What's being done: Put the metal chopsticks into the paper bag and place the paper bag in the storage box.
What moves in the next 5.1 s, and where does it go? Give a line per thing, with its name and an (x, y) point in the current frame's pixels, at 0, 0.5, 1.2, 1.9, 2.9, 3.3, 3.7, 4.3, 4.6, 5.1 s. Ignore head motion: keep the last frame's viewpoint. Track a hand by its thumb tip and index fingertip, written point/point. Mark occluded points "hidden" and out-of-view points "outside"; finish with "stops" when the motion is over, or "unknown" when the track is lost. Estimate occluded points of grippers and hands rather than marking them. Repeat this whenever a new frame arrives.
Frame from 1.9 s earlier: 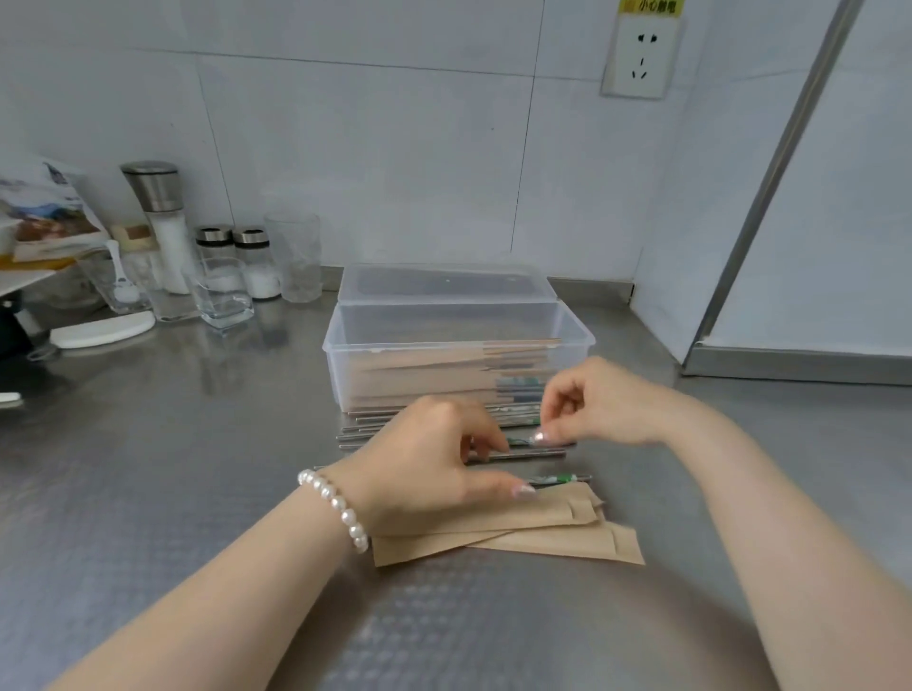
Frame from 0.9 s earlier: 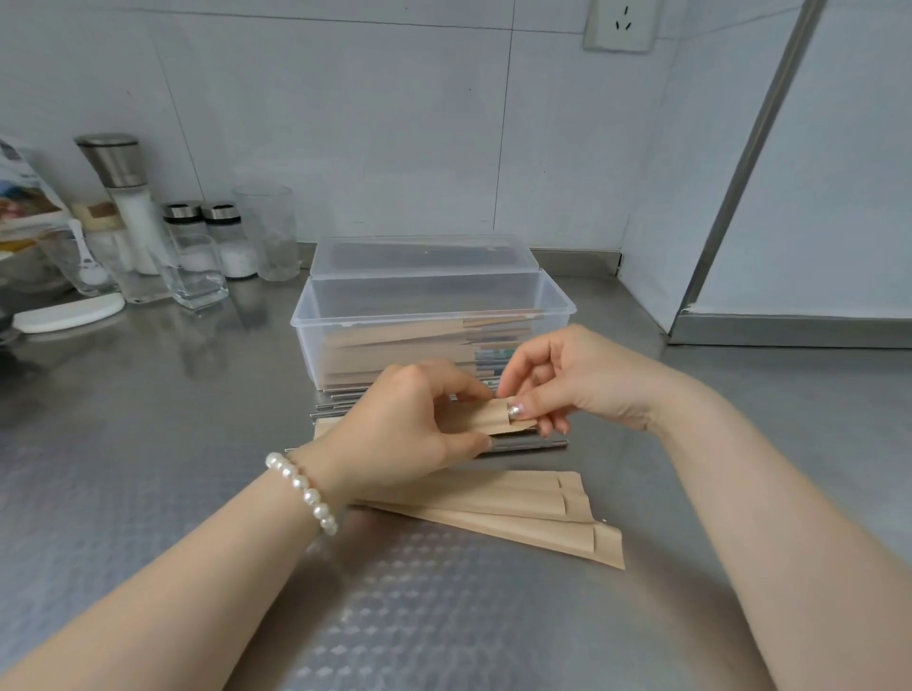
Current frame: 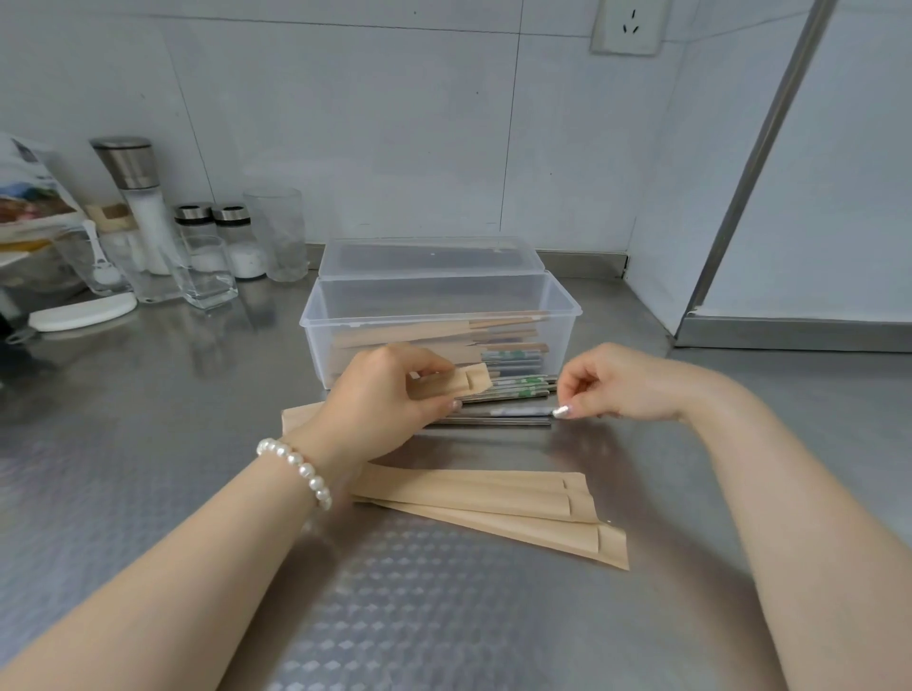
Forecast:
brown paper sleeve: (425, 388) (416, 381) (420, 387) (416, 382) (411, 380) (405, 376) (410, 378) (419, 388) (418, 385) (427, 358)
green-patterned metal chopstick: (477, 412) (566, 348) (545, 346) (500, 369) (494, 371) (480, 367) (485, 370) (492, 382) (491, 381) (504, 350)
green-patterned metal chopstick: hidden hidden hidden hidden (556, 326) (584, 326) (522, 351) (495, 373) (493, 372) (502, 343)
left hand: (456, 398)/(456, 368) (447, 394)/(447, 364) (458, 399)/(459, 370) (451, 394)/(453, 361) (446, 394)/(451, 361) (437, 390)/(438, 358) (442, 391)/(444, 360) (457, 399)/(457, 365) (453, 397)/(455, 364) (425, 328)/(409, 301)
right hand: (558, 416)/(566, 415) (679, 260)/(662, 282) (622, 289)/(608, 308) (547, 355)/(547, 364) (663, 272)/(651, 280) (704, 262)/(690, 277) (591, 320)/(584, 329) (522, 357)/(518, 362) (519, 358)/(513, 363) (544, 331)/(534, 332)

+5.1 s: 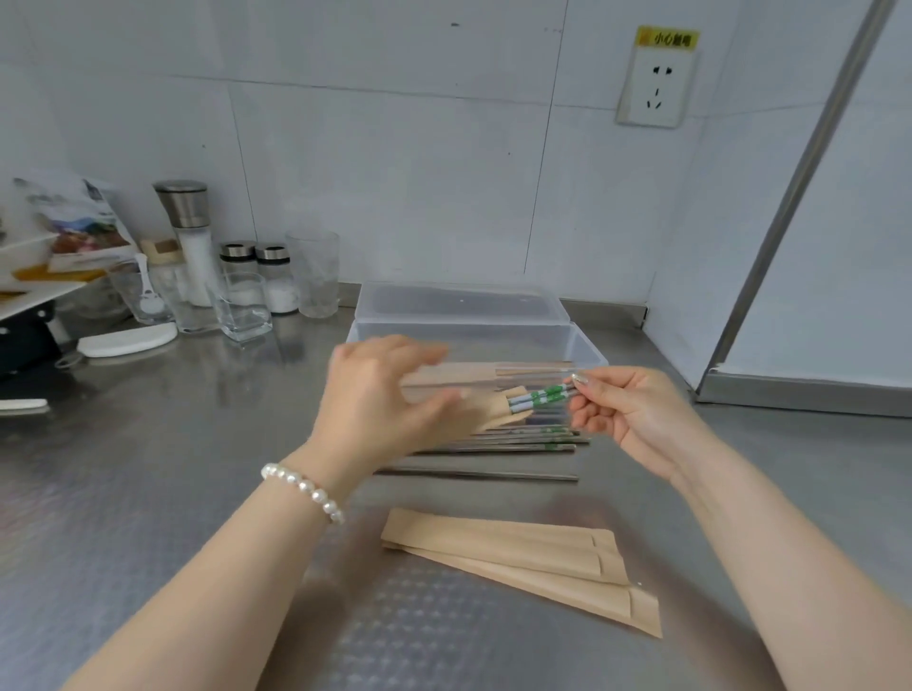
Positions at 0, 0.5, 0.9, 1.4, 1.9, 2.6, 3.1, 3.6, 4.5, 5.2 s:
brown paper sleeve: (470, 413) (466, 354) (439, 374) (451, 404) (451, 404) hidden hidden hidden hidden hidden
brown paper sleeve: (506, 547) (506, 547) (506, 547) (506, 547) (536, 556) (497, 472) (447, 426) (430, 424) (429, 421) (442, 432)
green-patterned metal chopstick: (534, 403) (588, 341) (526, 358) hidden hidden hidden hidden hidden hidden hidden
green-patterned metal chopstick: (533, 396) (588, 335) (528, 352) hidden hidden hidden hidden hidden hidden hidden
plain metal chopstick: (470, 474) (470, 474) (470, 474) (470, 474) (470, 474) (470, 474) (470, 474) (474, 476) (483, 457) (629, 392)
left hand: (464, 382)/(448, 353) (367, 345)/(379, 326) (378, 350)/(387, 334) (407, 358)/(404, 342) (536, 586)/(537, 505) (512, 496)/(506, 459) (481, 443)/(477, 410) (457, 435)/(453, 409) (457, 433)/(451, 408) (467, 447)/(462, 419)
right hand: (575, 387)/(565, 388) (626, 327)/(622, 329) (560, 341)/(564, 351) (579, 330)/(591, 352) (562, 430)/(575, 437) (547, 413)/(542, 442) (572, 386)/(570, 404) (552, 488)/(557, 469) (566, 456)/(581, 463) (733, 328)/(714, 351)

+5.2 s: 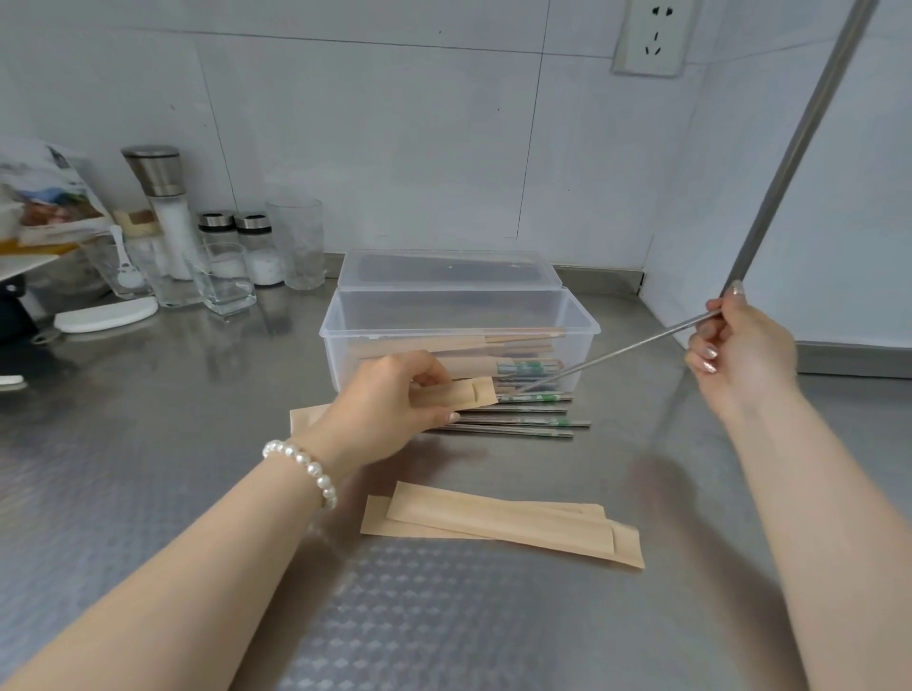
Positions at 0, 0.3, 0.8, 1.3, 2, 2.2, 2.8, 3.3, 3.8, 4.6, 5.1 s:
plain metal chopstick: (620, 352) (602, 352) (536, 370) (516, 384) (504, 374) (506, 378) (512, 392) (503, 386) (505, 382) (514, 386) (512, 379)
plain metal chopstick: hidden hidden hidden hidden hidden hidden (496, 418) (590, 340) (583, 348) (517, 376) (515, 372)
left hand: (453, 413)/(448, 385) (459, 414)/(456, 386) (465, 408)/(459, 382) (464, 407)/(461, 381) (447, 395)/(442, 368) (450, 400)/(445, 373) (453, 410)/(452, 385) (453, 406)/(450, 383) (456, 403)/(451, 376) (464, 403)/(462, 379) (471, 396)/(463, 369)
right hand: (731, 285)/(710, 309) (723, 291)/(702, 313) (581, 350)/(577, 361) (543, 364)/(533, 373) (567, 391)/(547, 395) (557, 405)/(549, 402) (555, 420)/(564, 411) (729, 290)/(708, 308) (718, 296)/(696, 315) (541, 366)/(548, 375) (536, 363)/(538, 369)

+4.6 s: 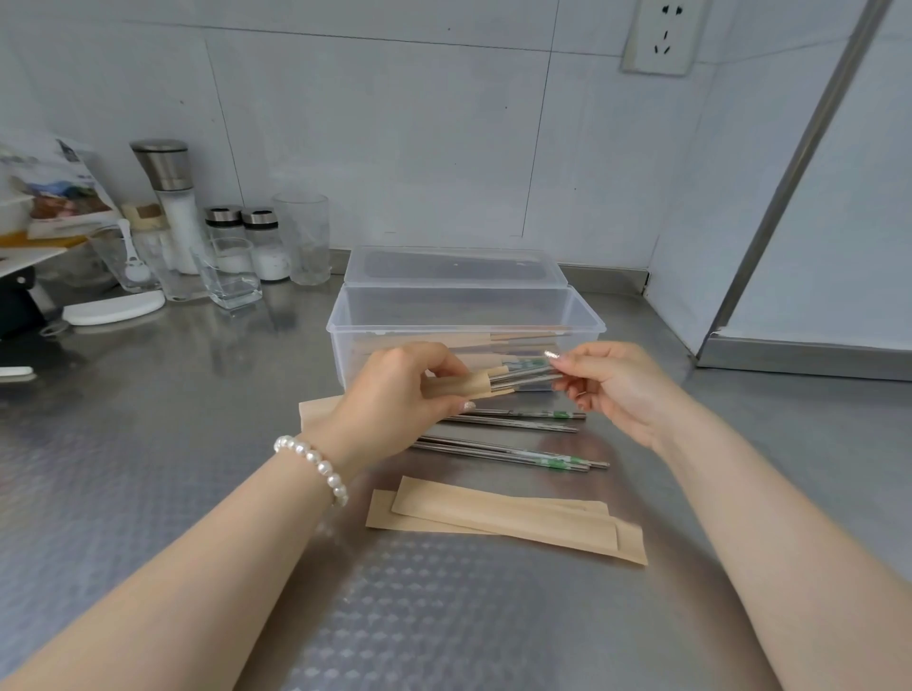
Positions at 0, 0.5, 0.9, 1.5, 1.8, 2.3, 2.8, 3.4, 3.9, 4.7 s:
brown paper sleeve: (439, 388) (440, 383) (496, 279) (429, 332) (434, 340) (423, 350) hidden hidden hidden hidden
brown paper sleeve: (519, 519) (519, 519) (519, 519) (519, 519) (519, 519) (519, 519) (502, 512) (469, 427) (439, 383) (425, 386)
plain metal chopstick: (522, 382) (521, 376) (609, 294) (511, 311) (517, 325) hidden hidden hidden hidden hidden
plain metal chopstick: (522, 373) (520, 369) (609, 288) (511, 306) (517, 321) hidden hidden hidden hidden hidden
left hand: (469, 400)/(468, 376) (476, 393)/(469, 366) (354, 291)/(361, 272) (341, 303)/(346, 281) (346, 302)/(347, 279) (517, 457)/(498, 423) (518, 527)/(513, 495) (478, 410)/(463, 409) (475, 395)/(476, 367) (456, 396)/(450, 370)
right hand: (546, 364)/(553, 372) (541, 361)/(543, 366) (633, 282)/(641, 294) (529, 290)/(543, 304) (540, 285)/(556, 303) (581, 287)/(575, 305) (562, 435)/(566, 436) (546, 423)/(541, 422) (540, 368)/(538, 370) (552, 414)/(551, 409)

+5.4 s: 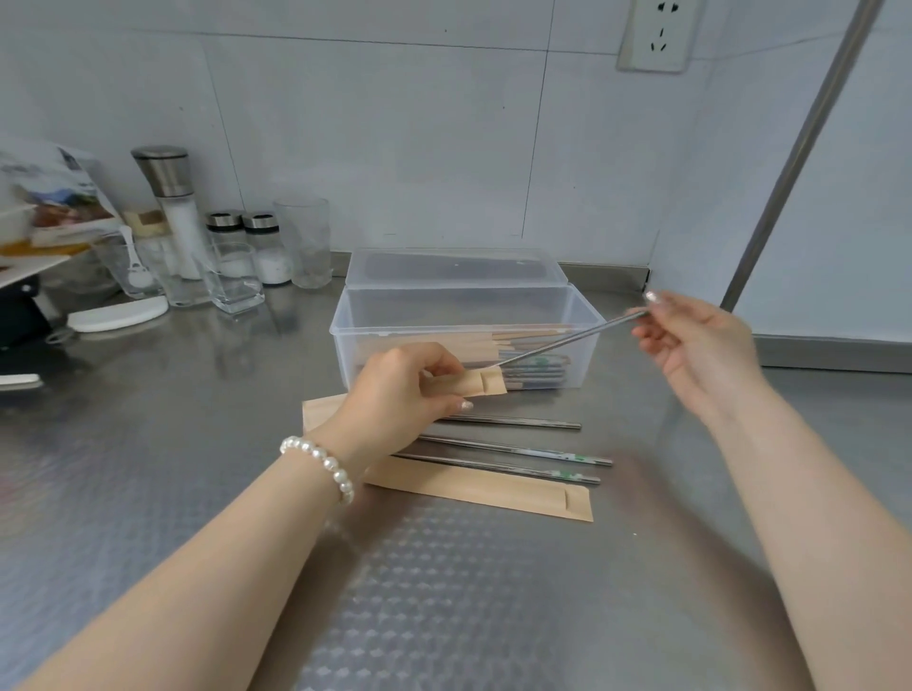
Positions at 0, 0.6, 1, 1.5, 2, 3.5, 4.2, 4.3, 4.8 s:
green-patterned metal chopstick: (563, 342) (597, 345) (550, 362) (531, 391) (521, 386) (518, 372) (523, 380) (522, 381) (523, 389)
green-patterned metal chopstick: (499, 449) (499, 449) (499, 449) (499, 449) (495, 449) (601, 333) (532, 370) (529, 371) (521, 382)
right hand: (648, 301)/(645, 300) (706, 296)/(702, 300) (606, 332)/(599, 334) (553, 387)/(541, 385) (581, 472)/(586, 458) (723, 269)/(704, 296) (569, 358)/(554, 356) (567, 364)/(552, 354) (553, 382)/(531, 364)

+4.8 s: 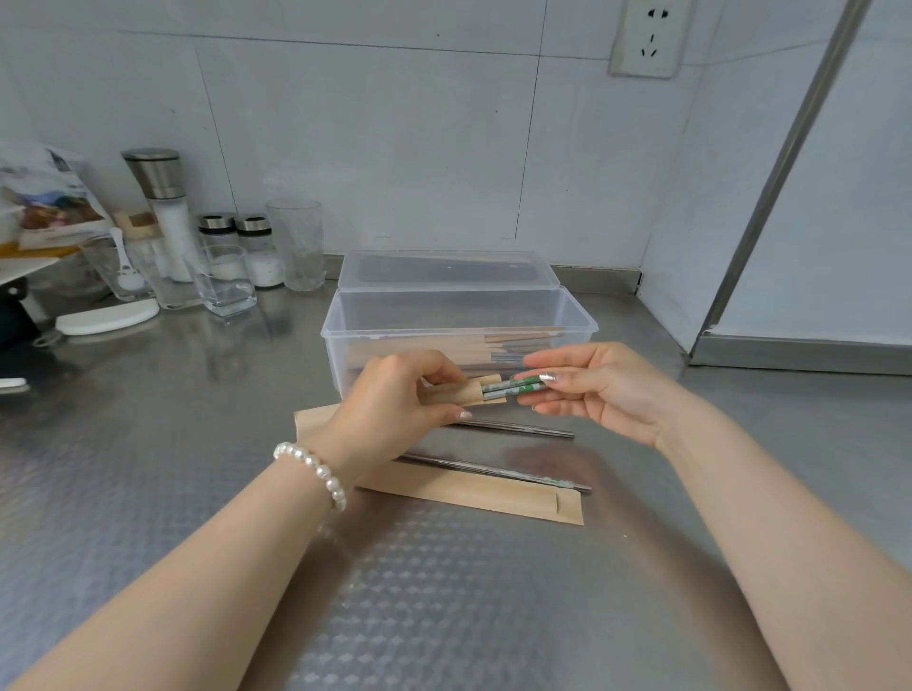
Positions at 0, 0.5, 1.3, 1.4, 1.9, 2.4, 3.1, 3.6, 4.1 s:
brown paper sleeve: (435, 396) (435, 399) (421, 371) (446, 349) (452, 316) (429, 352) stops
brown paper sleeve: (469, 490) (469, 490) (469, 490) (469, 490) (469, 490) (469, 490) (494, 500) (491, 497) (494, 481)
green-patterned metal chopstick: (510, 392) (511, 396) (505, 365) (524, 349) (578, 309) hidden hidden hidden hidden
green-patterned metal chopstick: (512, 385) (512, 389) (505, 358) (523, 341) (576, 301) hidden hidden hidden hidden
green-patterned metal chopstick: (477, 470) (477, 470) (477, 470) (477, 470) (477, 470) (477, 470) (477, 470) (477, 450) (396, 440)
left hand: (468, 412)/(465, 382) (466, 414)/(468, 385) (464, 385)/(453, 333) (440, 329)/(409, 284) (346, 302)/(350, 298) (383, 309)/(353, 284) (519, 491)/(505, 462) (530, 470)/(512, 441) (538, 497)/(521, 463)
right hand: (544, 385)/(522, 367) (540, 393)/(518, 373) (543, 350)/(533, 352) (561, 334)/(550, 336) (607, 299)/(606, 302) (563, 304)/(561, 315) (552, 339)/(552, 356) (536, 471)/(547, 454) (528, 448)/(539, 446)

